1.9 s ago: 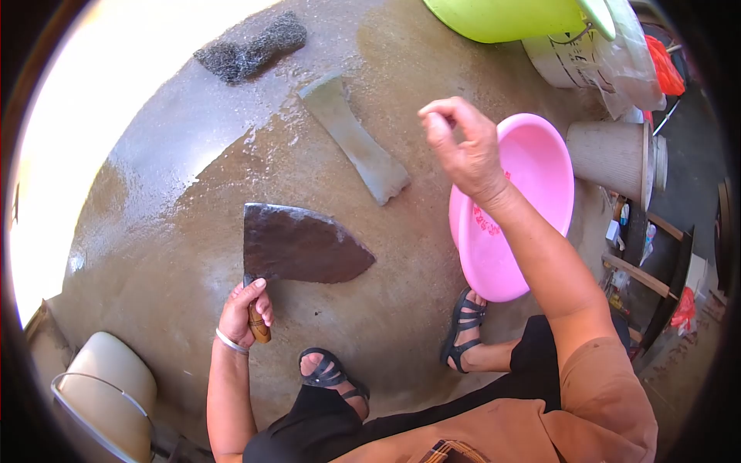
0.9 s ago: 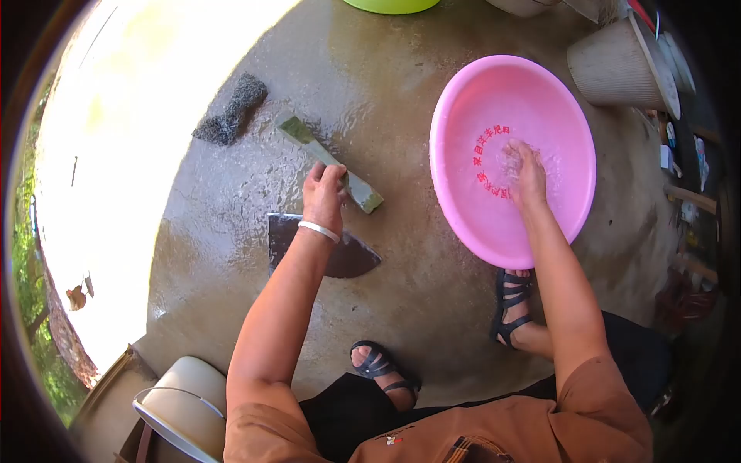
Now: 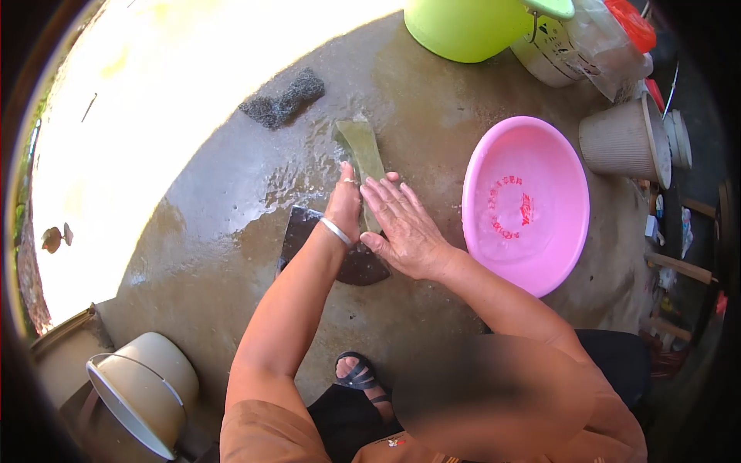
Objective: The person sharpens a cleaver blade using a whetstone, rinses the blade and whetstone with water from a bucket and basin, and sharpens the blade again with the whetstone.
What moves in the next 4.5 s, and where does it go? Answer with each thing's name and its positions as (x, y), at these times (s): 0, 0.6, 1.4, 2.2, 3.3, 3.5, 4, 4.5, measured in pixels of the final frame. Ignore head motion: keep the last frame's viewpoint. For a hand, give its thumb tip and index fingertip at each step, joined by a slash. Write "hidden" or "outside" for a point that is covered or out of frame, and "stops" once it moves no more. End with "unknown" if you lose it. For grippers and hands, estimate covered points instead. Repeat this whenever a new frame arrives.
cleaver with wooden handle: (342, 252) (342, 252) (325, 248) (325, 229) (326, 224) (325, 223) (326, 242) (333, 240)
worn gray-green whetstone: (368, 171) (409, 188) (406, 210) (406, 210) (406, 210) (406, 210) (399, 210) (391, 244)
steel wool scrubber: (282, 100) (288, 93) (286, 146) hidden (295, 271) stops
left hand: (353, 162)/(389, 169) (310, 104)/(295, 79) (271, 168)/(264, 146) (297, 260)/(300, 246) (317, 261)/(336, 264) (323, 254)/(344, 257) (312, 272)/(320, 287) (339, 272)/(352, 267)
right hand: (369, 233)/(375, 187) (397, 213)/(417, 199) (275, 307)/(301, 302) (337, 340)/(336, 314) (510, 183)/(502, 201) (374, 240)/(368, 225) (401, 236)/(415, 193) (382, 260)/(402, 234)

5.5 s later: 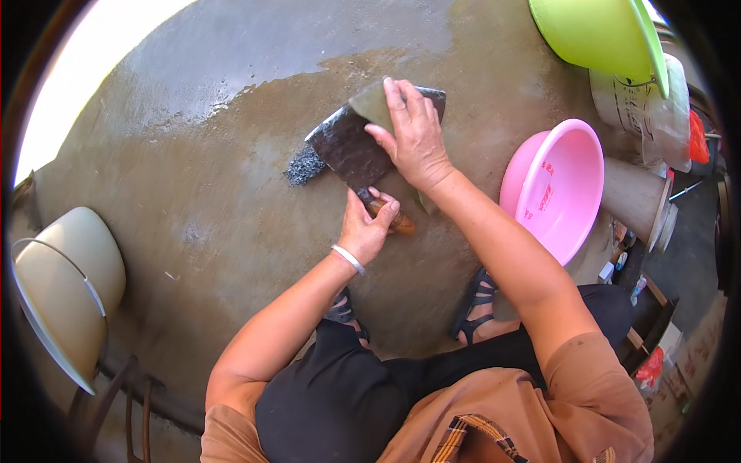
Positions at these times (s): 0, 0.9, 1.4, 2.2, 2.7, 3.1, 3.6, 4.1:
cleaver with wooden handle: (365, 141) (359, 137) (360, 128) (369, 127) (379, 127) stops
worn gray-green whetstone: (396, 139) (365, 123) (348, 125) (383, 138) (357, 141) (351, 145) (371, 182) (367, 172)
left hand: (395, 202)/(375, 192) (387, 199)/(367, 186) (389, 188)/(368, 173) (343, 163)/(362, 175) (329, 165)/(356, 183) (321, 163)/(351, 180) stops
right hand: (372, 131)/(389, 81) (339, 126)/(344, 81) (324, 120)/(331, 70) (397, 189)/(421, 151) (366, 180)/(398, 153) (360, 189)/(394, 165) (374, 215)/(408, 193) (371, 209)/(406, 186)

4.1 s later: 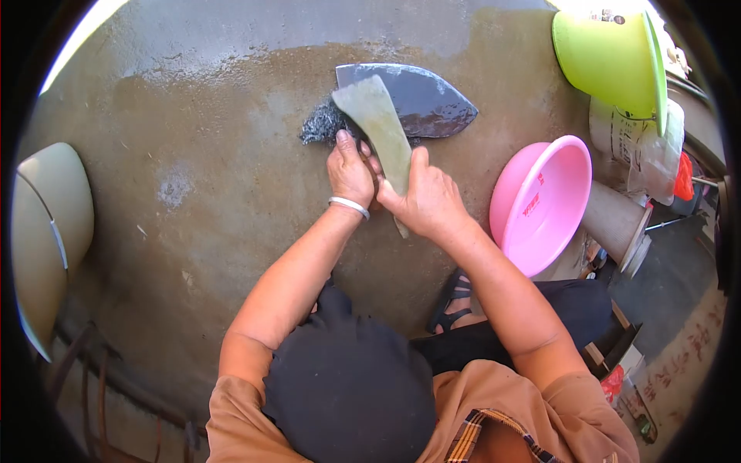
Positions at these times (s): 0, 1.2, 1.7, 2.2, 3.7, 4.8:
cleaver with wooden handle: (399, 102) (391, 107) (394, 104) (391, 105) (404, 103) (374, 98)
worn gray-green whetstone: (386, 141) (422, 125) (442, 120) (411, 108) (380, 114) (424, 149)
left hand: (337, 128)/(365, 148) (349, 130)/(367, 153) (350, 129)/(369, 154) (346, 132)/(369, 153) (347, 127)/(359, 145) (329, 104)/(322, 127)
right hand: (380, 180)/(417, 164) (410, 154)/(440, 150) (417, 144)/(448, 142) (398, 141)/(430, 137) (381, 149)/(414, 143) (427, 192)/(450, 179)

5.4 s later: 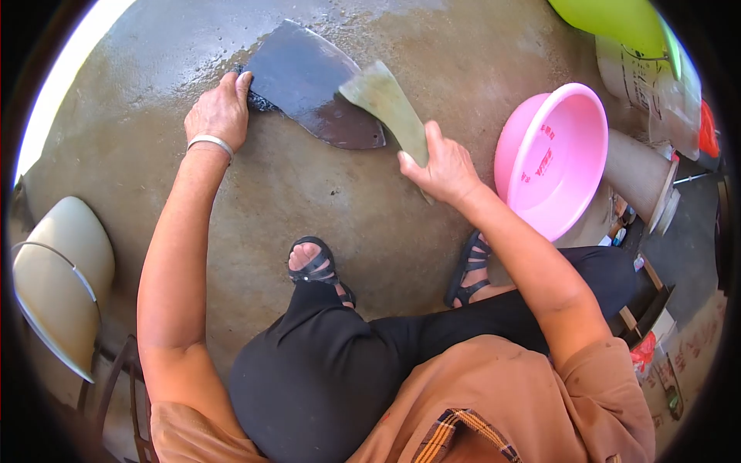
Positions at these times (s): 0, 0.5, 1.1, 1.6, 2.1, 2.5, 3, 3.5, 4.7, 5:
cleaver with wooden handle: (310, 86) (306, 83) (311, 80) (312, 79) (312, 81) (314, 80) (314, 87) (316, 91) (321, 103) (322, 111)
worn gray-green whetstone: (401, 122) (412, 151) (416, 155) (415, 142) (408, 144) (411, 134) (383, 85) (363, 67) (399, 104) (350, 63)
left hand: (246, 72)/(232, 88) (247, 72)/(234, 91) (247, 74)/(236, 91) (251, 73)/(238, 90) (250, 73)/(238, 90) (251, 75)/(239, 91) (250, 71)/(236, 87) (251, 74)/(238, 90) (261, 81)/(245, 96) (262, 85)/(242, 96)
right hand: (403, 160)/(429, 140) (408, 179)/(433, 158) (413, 188)/(439, 168) (415, 173)/(439, 153) (404, 181)/(430, 166) (408, 176)/(433, 161) (390, 129)/(422, 113) (380, 113)/(412, 95) (399, 138)/(426, 115) (351, 96)/(386, 73)

